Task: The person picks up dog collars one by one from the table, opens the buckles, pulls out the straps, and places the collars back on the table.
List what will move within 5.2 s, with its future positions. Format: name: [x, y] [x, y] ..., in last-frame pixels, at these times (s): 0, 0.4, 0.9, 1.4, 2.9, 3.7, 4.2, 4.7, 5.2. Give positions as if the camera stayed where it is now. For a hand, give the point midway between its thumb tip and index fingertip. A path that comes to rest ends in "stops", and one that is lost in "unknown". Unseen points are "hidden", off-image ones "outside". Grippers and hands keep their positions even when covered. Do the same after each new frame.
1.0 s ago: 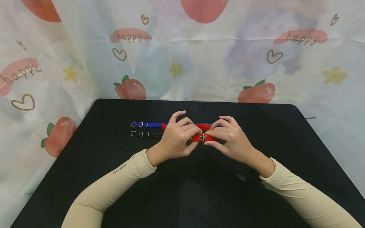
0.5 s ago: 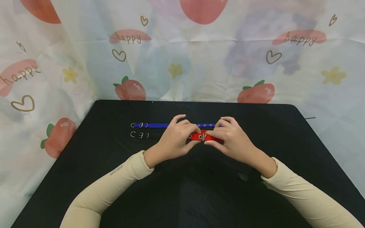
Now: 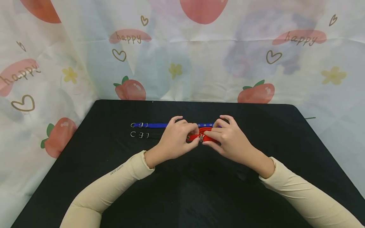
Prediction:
red dog collar: [202, 135] [203, 133] [205, 130] [203, 132] [204, 129] [207, 140] [204, 129] stops
left hand: [204, 137] [204, 136] [205, 142] [205, 137] [206, 129] [206, 138] [205, 127] [205, 135] [200, 132]
right hand: [210, 139] [211, 138] [216, 135] [215, 135] [216, 133] [214, 143] [211, 135] [216, 133] [211, 135]

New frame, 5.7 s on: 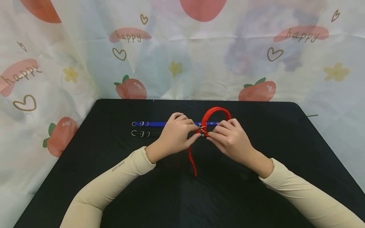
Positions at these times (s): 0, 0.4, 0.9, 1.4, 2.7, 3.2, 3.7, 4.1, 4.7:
red dog collar: [204, 127] [206, 131] [204, 136] [204, 132] [202, 134] [202, 130] [202, 136] [202, 137] [201, 132]
right hand: [213, 136] [217, 129] [216, 139] [216, 136] [213, 135] [215, 131] [214, 139] [211, 139] [219, 133]

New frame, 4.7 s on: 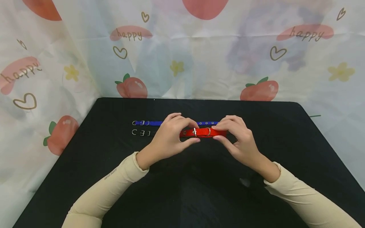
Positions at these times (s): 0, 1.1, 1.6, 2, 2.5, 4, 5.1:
red dog collar: [202, 132] [202, 134] [202, 137] [201, 137] [201, 139] stops
left hand: [204, 135] [204, 135] [206, 138] [203, 140] stops
right hand: [220, 134] [217, 136] [212, 136] [215, 136] [210, 139] [215, 143] [211, 142]

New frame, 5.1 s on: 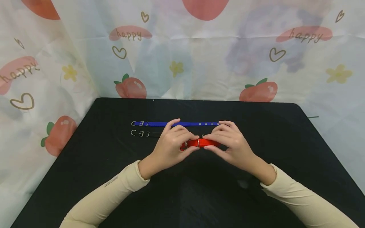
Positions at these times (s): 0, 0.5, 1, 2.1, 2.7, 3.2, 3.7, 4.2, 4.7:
right hand: [211, 143] [208, 144] [216, 137] [211, 146] [212, 147] [216, 141] [213, 141] [212, 140] [206, 143]

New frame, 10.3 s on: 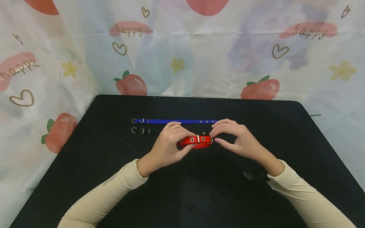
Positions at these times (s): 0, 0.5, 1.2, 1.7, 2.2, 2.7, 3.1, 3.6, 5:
right hand: [217, 140] [214, 141] [212, 143] [220, 135] [215, 139] [212, 139] [213, 138] [210, 141] [208, 141]

